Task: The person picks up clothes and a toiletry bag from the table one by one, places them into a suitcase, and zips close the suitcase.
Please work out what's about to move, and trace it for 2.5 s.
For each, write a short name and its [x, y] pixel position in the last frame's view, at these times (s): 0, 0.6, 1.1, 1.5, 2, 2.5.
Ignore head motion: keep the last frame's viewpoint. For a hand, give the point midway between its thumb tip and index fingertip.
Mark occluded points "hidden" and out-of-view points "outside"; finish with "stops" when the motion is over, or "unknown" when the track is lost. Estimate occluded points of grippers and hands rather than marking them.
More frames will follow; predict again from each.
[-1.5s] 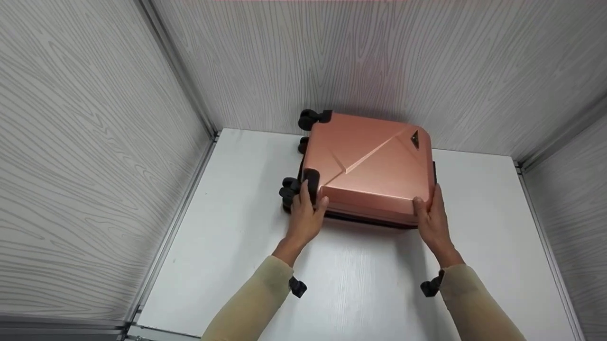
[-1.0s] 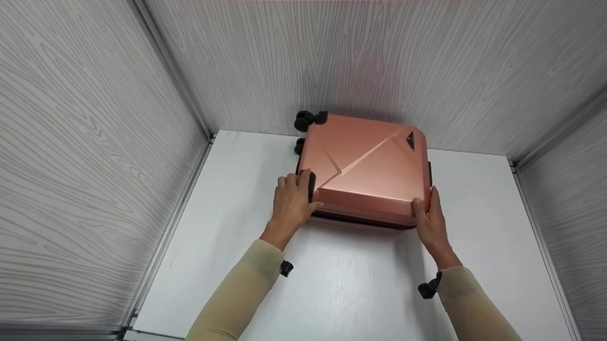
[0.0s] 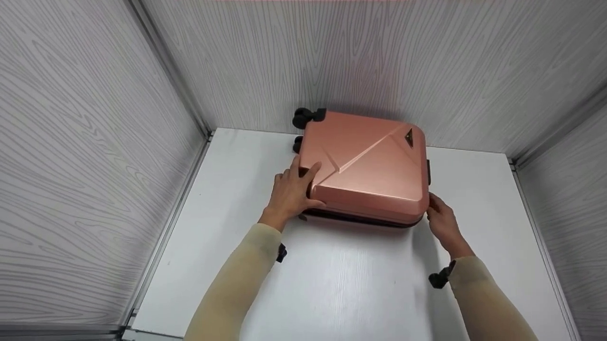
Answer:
right hand: [421, 191] [416, 195] [419, 200] [425, 205] [426, 212] [417, 207]

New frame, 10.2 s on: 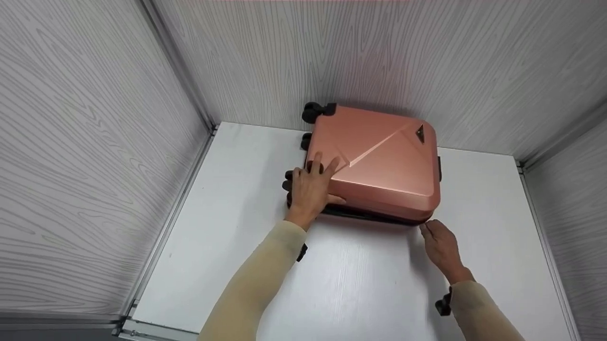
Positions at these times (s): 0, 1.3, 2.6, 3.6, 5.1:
right hand: [418, 224] [423, 223] [407, 218] [397, 219] [381, 221]

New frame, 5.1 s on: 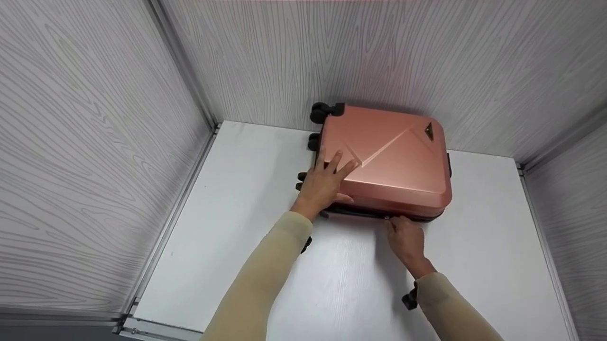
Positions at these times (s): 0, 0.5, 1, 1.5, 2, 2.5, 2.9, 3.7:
left hand: [351, 177] [350, 176] [352, 176] [352, 177] [352, 177] [352, 177] [353, 172] [342, 165]
right hand: [384, 220] [382, 220] [375, 220] [365, 219] [353, 217] [341, 216] [342, 215] [418, 181]

